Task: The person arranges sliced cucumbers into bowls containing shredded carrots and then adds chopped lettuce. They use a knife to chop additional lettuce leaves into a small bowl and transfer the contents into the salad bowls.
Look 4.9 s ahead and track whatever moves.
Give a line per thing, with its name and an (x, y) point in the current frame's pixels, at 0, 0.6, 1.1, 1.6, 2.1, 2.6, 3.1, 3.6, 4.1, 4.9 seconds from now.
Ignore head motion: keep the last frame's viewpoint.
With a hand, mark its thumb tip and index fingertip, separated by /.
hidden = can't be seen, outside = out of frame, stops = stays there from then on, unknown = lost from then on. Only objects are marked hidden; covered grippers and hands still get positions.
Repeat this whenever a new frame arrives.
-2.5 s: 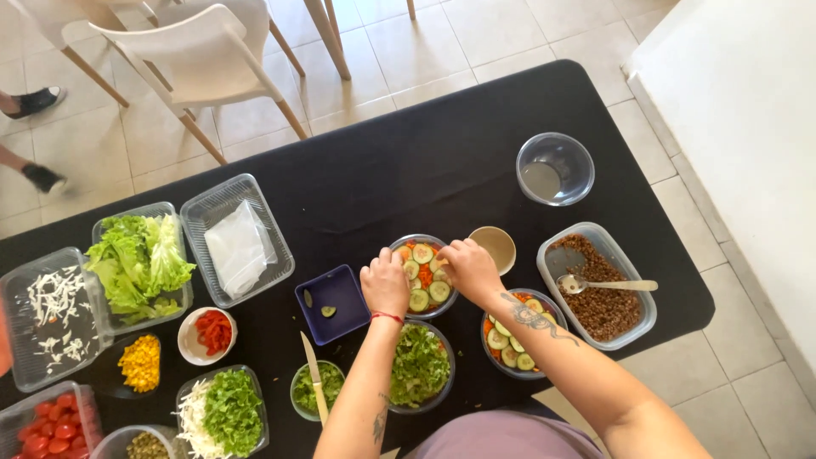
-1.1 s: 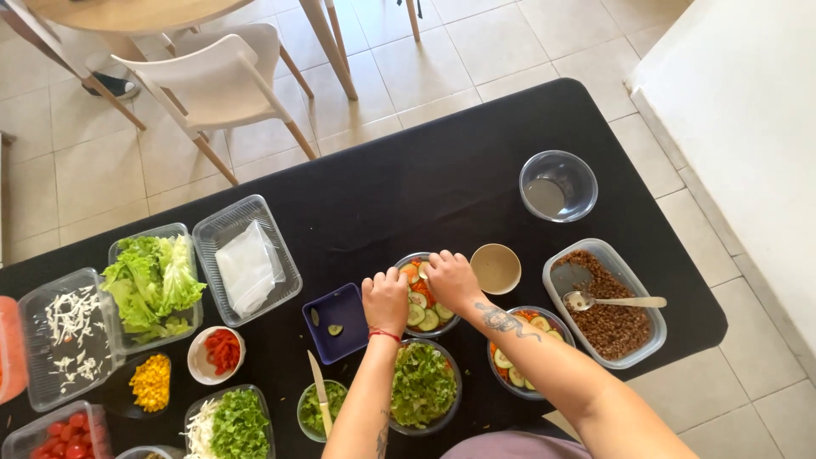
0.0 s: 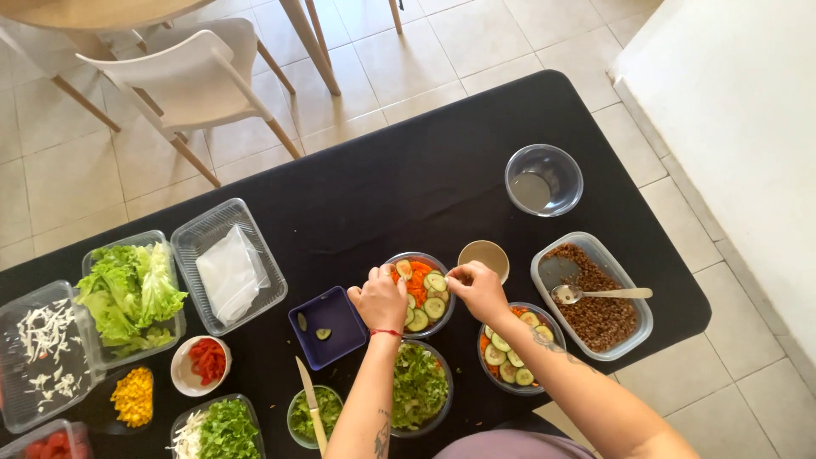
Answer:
pale cucumber slice: hidden hidden hidden (445, 268) (478, 278) (474, 288) (476, 294) (471, 291) (480, 291) (435, 304)
thin cucumber slice: (404, 269) (387, 286) (387, 304) (404, 282) hidden hidden hidden (388, 293) stops
left hand: (400, 284)/(392, 273) (384, 291)/(377, 292) (380, 309)/(376, 308) (414, 277)/(410, 275) (428, 286)/(429, 278) (416, 287)/(418, 284) (391, 290)/(393, 287) (426, 309)/(430, 293) (431, 311)/(429, 299) (391, 306)/(391, 299)
right hand: (444, 282)/(449, 279) (443, 289)/(448, 287) (431, 306)/(433, 305) (438, 271)/(438, 263) (485, 283)/(485, 277) (481, 291)/(482, 285) (484, 298)/(484, 292) (479, 293)/(479, 287) (489, 291)/(491, 286) (437, 301)/(432, 297)

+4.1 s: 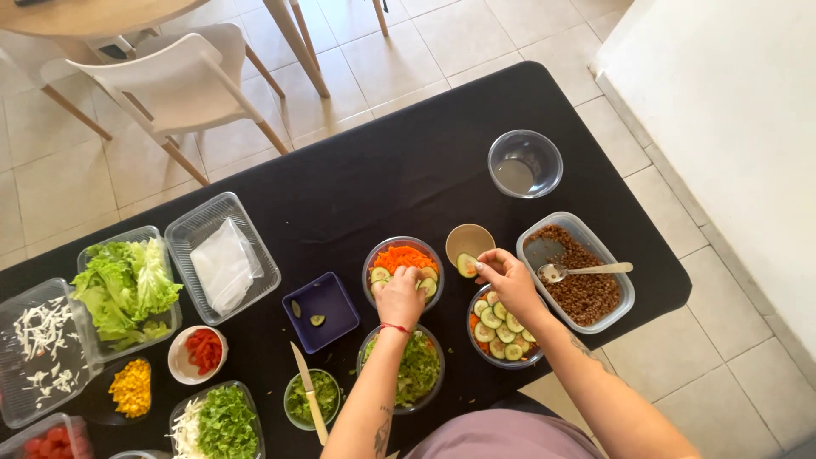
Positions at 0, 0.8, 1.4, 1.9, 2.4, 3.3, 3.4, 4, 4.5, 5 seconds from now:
pale cucumber slice: (467, 265) (425, 281) (425, 285) (428, 283) (428, 283) (428, 283) (428, 283) hidden hidden hidden
left hand: (422, 292)/(420, 281) (383, 284)/(383, 278) (375, 284)/(378, 288) (371, 272)/(379, 268) (375, 270)/(376, 268) (383, 286)/(386, 288) (383, 287)/(386, 287) (396, 283)/(401, 283) (386, 289)/(391, 287) (397, 295)/(398, 290)
right hand: (476, 266)/(478, 261) (427, 279)/(421, 275) (429, 280)/(424, 274) (435, 276)/(431, 271) (409, 296)/(393, 286) (439, 275)/(431, 274) (438, 276)/(432, 274) (424, 279)/(423, 272) (412, 277)/(416, 273) (413, 275)/(414, 266)

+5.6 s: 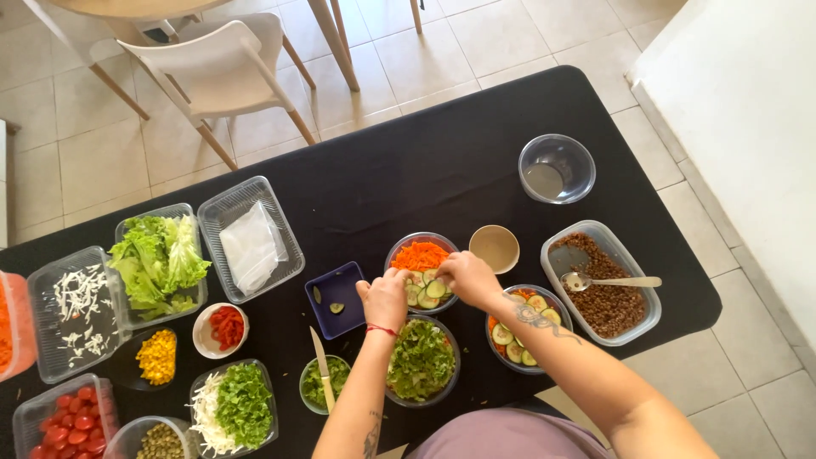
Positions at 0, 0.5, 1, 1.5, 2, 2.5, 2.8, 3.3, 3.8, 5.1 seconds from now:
round cucumber slice: hidden (416, 293) (419, 301) (334, 300) (340, 296) stops
left hand: (402, 284)/(410, 283) (404, 291)/(405, 293) (414, 297)/(423, 298) (329, 301)/(317, 284) (359, 295)/(357, 280) (533, 443)/(547, 407) (474, 351)/(473, 326) outside/(426, 442) outside outside/(445, 448)
right hand: (441, 279)/(440, 278) (425, 284)/(424, 278) (424, 316)/(425, 301) (463, 323)/(463, 308) (534, 319)/(531, 314) (473, 359)/(435, 342) (508, 386)/(508, 343) (486, 357)/(476, 332) (460, 399)/(440, 343) outside

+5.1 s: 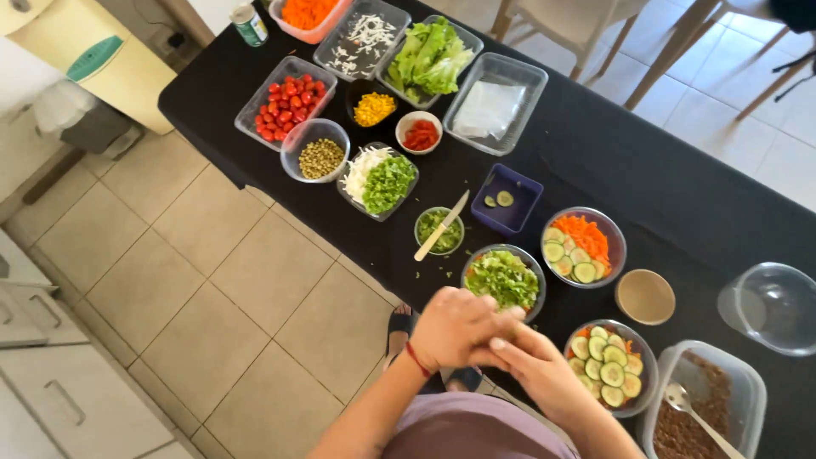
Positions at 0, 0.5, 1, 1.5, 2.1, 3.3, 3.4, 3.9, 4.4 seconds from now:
left hand: (511, 360)/(521, 312) (334, 210)/(343, 204) (244, 154)/(254, 148) (240, 113)/(250, 106) (288, 96)/(299, 91) (433, 75)/(434, 69) (430, 70)/(433, 64) (414, 52)/(422, 42) (418, 44)/(424, 43)
right hand: (491, 342)/(475, 320) (458, 224)/(467, 204) (378, 167)/(382, 158) (361, 141)/(371, 135) (323, 154)/(337, 152) (406, 215)/(408, 212) (401, 204)/(406, 201) (405, 76)/(418, 74) (419, 44)/(437, 57)

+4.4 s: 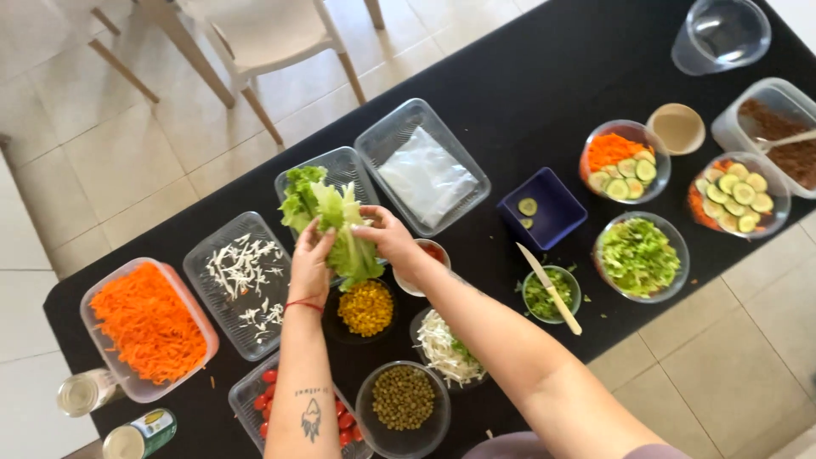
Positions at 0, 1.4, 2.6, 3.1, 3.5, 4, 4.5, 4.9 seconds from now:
knife with cream handle: (549, 288) (549, 288) (565, 288) (714, 286) (745, 253) (791, 179) outside outside
small green bowl: (551, 293) (551, 293) (551, 293) (559, 293) (712, 322) (777, 238) (787, 143) (776, 129)
portion of chopped lettuce: (549, 293) (549, 293) (549, 293) (558, 293) (706, 323) (771, 239) (782, 145) (771, 131)
left hand: (335, 227)/(323, 217) (322, 222)/(315, 223) (545, 337)/(529, 293) (574, 319)/(552, 288) (730, 359)/(703, 317) outside/(800, 206) (610, 190)/(609, 184) (619, 192)/(612, 183)
right hand: (349, 231)/(358, 211) (344, 219)/(362, 198) (572, 310)/(581, 301) (751, 325)/(732, 314) (753, 296)/(734, 294) (786, 229)/(795, 221) outside outside

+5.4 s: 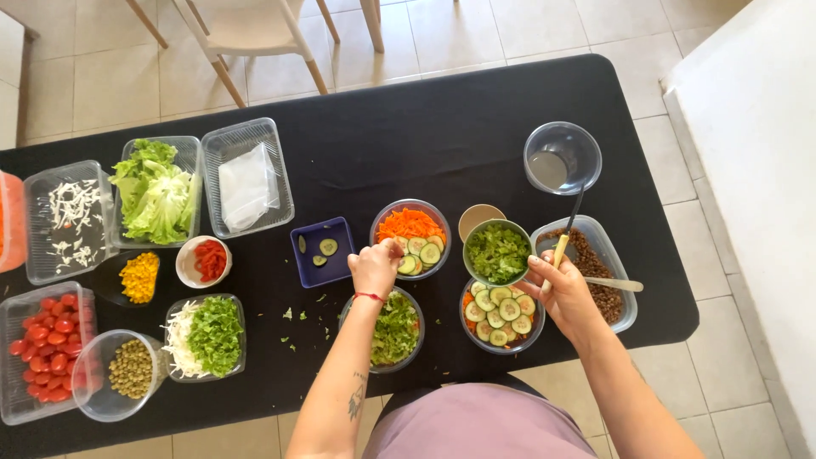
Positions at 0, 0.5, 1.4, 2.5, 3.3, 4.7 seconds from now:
knife with cream handle: (565, 236) (565, 236) (414, 185) (403, 190) (440, 173) (469, 172)
small green bowl: (497, 252) (494, 254) (404, 234) (408, 227) (432, 221) (447, 222)
portion of chopped lettuce: (497, 252) (494, 254) (404, 243) (417, 251) (411, 253) (414, 246)
left hand: (399, 260)/(397, 257) (390, 248)/(388, 246) (371, 255)/(368, 250) (428, 263)/(419, 237) (388, 264)/(389, 256) (412, 263)/(415, 256)
right hand: (531, 257)/(547, 262) (528, 257)/(547, 263) (417, 244)/(431, 222) (418, 242)/(428, 217) (444, 231)/(459, 212) (458, 230)/(480, 212)

